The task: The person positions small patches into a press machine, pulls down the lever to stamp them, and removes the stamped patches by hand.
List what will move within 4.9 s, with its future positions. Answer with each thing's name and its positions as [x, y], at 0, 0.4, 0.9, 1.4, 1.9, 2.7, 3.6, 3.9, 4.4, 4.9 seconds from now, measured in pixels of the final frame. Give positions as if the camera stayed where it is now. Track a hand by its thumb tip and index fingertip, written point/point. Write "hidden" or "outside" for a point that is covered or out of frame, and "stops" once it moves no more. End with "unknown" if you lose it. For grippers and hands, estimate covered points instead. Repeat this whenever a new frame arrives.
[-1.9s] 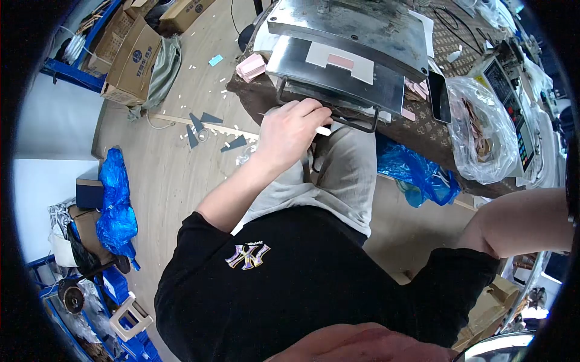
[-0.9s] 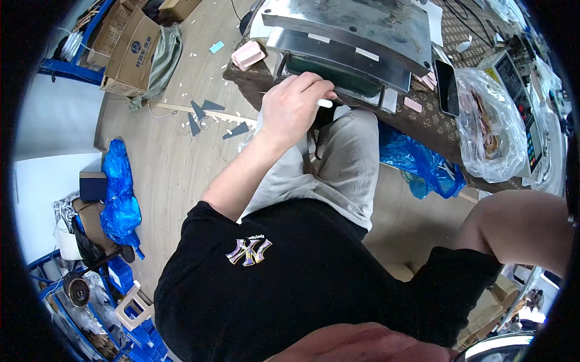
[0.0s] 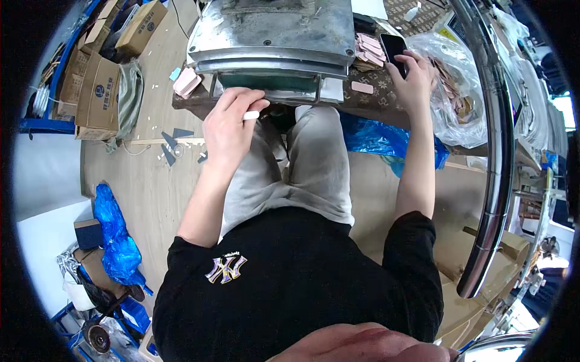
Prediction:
white-handled awl: [250, 115] [250, 119] [250, 120] [240, 118] [154, 158] [140, 180] [161, 156] [238, 147] [245, 145] [238, 156]
sliding metal press tray with handle: [270, 69] [269, 67] [269, 69] [257, 64] stops
pink patch: hidden hidden hidden [362, 60] [211, 130] [195, 136] [238, 110] [381, 56] hidden hidden
pink patch: [362, 87] [362, 87] [362, 87] [362, 87] [362, 87] [362, 87] [362, 87] [362, 87] [362, 87] [325, 109]
left hand: [264, 103]/[261, 95] [264, 104]/[260, 94] [265, 106]/[261, 94] [265, 104]/[262, 92] [188, 136]/[196, 129] [163, 153]/[175, 138] [184, 136]/[196, 126] [241, 148]/[242, 141] [249, 142]/[247, 137] [266, 153]/[263, 131]
right hand: [392, 65]/[400, 59] [377, 56]/[383, 52] [371, 50]/[381, 50] [372, 67]/[373, 66] [255, 121]/[252, 121] [238, 134]/[234, 127] [265, 121]/[257, 96] [384, 69]/[395, 57] [372, 95]/[376, 85] [343, 117]/[348, 100]

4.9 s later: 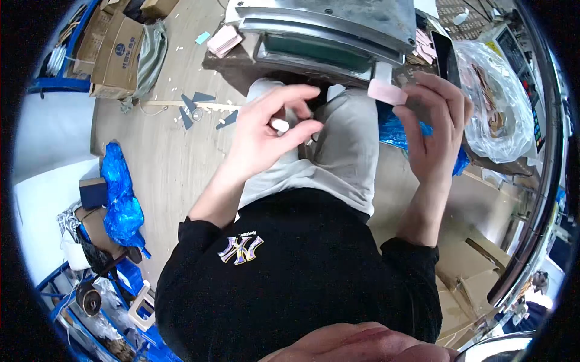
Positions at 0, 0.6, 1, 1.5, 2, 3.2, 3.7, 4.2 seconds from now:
white-handled awl: [280, 125] [170, 154] [178, 156] [101, 144] hidden [281, 85] [279, 81] [277, 79]
pink patch: [387, 92] [252, 113] [253, 115] [114, 107] hidden hidden hidden hidden
left hand: [312, 126]/[314, 102] [233, 140]/[211, 102] [230, 139]/[215, 112] [93, 141]/[91, 133] [147, 341]/[147, 321] [296, 71]/[292, 61] stops
right hand: [401, 105]/[411, 89] [273, 130]/[265, 96] [274, 130]/[264, 101] [354, 111]/[354, 94] [335, 131]/[335, 114] [509, 250]/[537, 251] [504, 232]/[534, 246] [503, 228]/[534, 242]

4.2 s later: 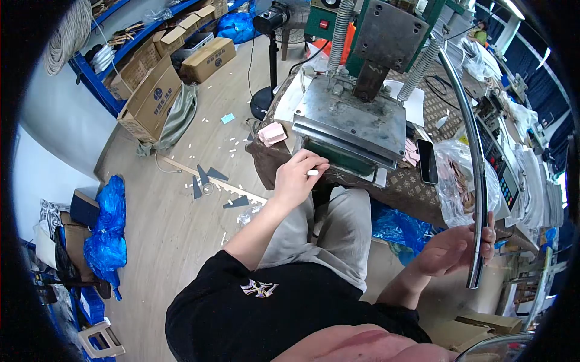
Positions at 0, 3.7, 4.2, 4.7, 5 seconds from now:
white-handled awl: [312, 173] [322, 11] [321, 11] [313, 59] [322, 170]
chrome press lever: [476, 154] hidden hidden hidden [476, 142]
left hand: [326, 168]/[324, 162] [328, 3]/outside [328, 3]/outside [327, 53]/[323, 45] [333, 166]/[330, 159]

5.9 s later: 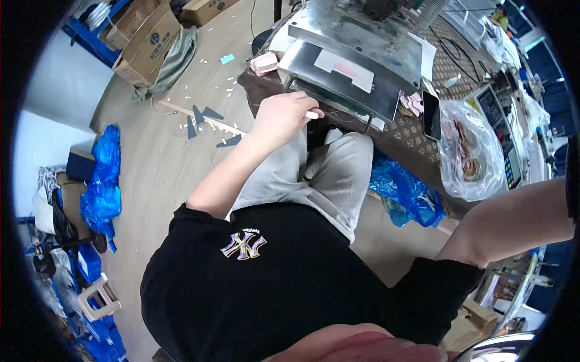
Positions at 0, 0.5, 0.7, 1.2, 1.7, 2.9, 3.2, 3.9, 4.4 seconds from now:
white-handled awl: [311, 115] [286, 105] [294, 94] [337, 102] [347, 95] [257, 90] [256, 98] [246, 116] [257, 113]
pink patch: [344, 70] [344, 70] [344, 70] [344, 70] [344, 70] [330, 88] [319, 99] [325, 113] [328, 113]
left hand: [313, 117]/[316, 110] [306, 103]/[310, 83] [308, 99]/[312, 77] [340, 112]/[343, 93] [345, 111]/[350, 94] [298, 90]/[301, 91] [289, 100]/[293, 103] [295, 119]/[296, 101] [306, 121]/[314, 91]

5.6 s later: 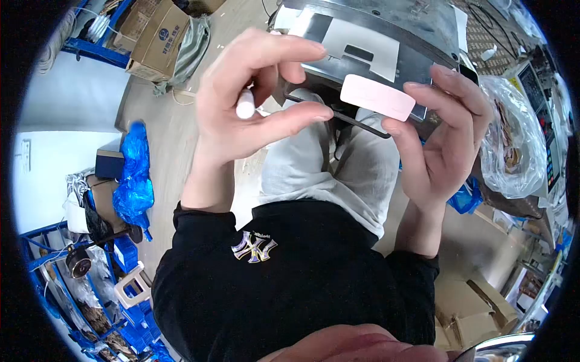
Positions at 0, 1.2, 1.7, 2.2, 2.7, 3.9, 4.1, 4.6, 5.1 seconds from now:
white-handled awl: [246, 103] [282, 94] [279, 116] [275, 141] [251, 44] [249, 39] [247, 39] [241, 37] [277, 65]
pink patch: [377, 97] [368, 96] [433, 100] hidden hidden hidden hidden hidden hidden
pink patch: hidden hidden hidden hidden [269, 37] [272, 33] [272, 33] [268, 30] [335, 66]
left hand: [325, 119]/[323, 58] [341, 107]/[349, 73] [359, 161]/[394, 157] [306, 101]/[331, 97] [266, 46]/[260, 39] [263, 39]/[260, 33] [264, 40]/[261, 35] [262, 37]/[262, 35] [316, 78]/[322, 64]
right hand: [384, 120]/[408, 88] [379, 117]/[395, 92] [432, 114]/[446, 102] [457, 85]/[467, 81] [456, 85]/[464, 83] [461, 87]/[467, 84] [461, 87]/[468, 85] [464, 89]/[470, 88] [340, 81]/[351, 61]

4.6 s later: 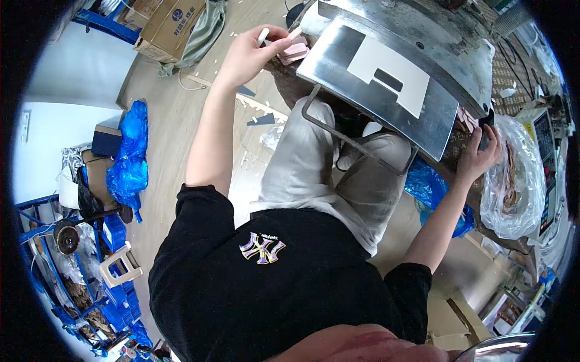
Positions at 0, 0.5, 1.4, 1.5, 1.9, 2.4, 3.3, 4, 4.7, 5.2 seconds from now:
white-handled awl: [263, 36] [306, 88] [296, 102] [298, 109] [300, 135] [305, 148] [325, 169] [238, 100] [292, 93] [365, 91]
pink patch: [294, 33] [370, 101] [362, 118] [365, 127] [371, 156] [371, 164] [372, 151] [383, 134] [384, 115] [391, 89]
left hand: [286, 41]/[286, 37] [348, 113]/[355, 96] [341, 129]/[350, 115] [343, 137]/[354, 119] [349, 164]/[364, 143] [352, 170]/[367, 147] [357, 159]/[373, 137] [301, 93]/[293, 61] [329, 86]/[328, 62] [365, 93]/[382, 85]
right hand: [481, 129]/[487, 128] [372, 119]/[388, 99] [371, 131]/[376, 114] [367, 140]/[375, 122] [367, 177]/[378, 148] [369, 186]/[380, 158] [389, 163]/[393, 156] [397, 153]/[396, 153] [397, 131]/[398, 131] [413, 118]/[418, 113]

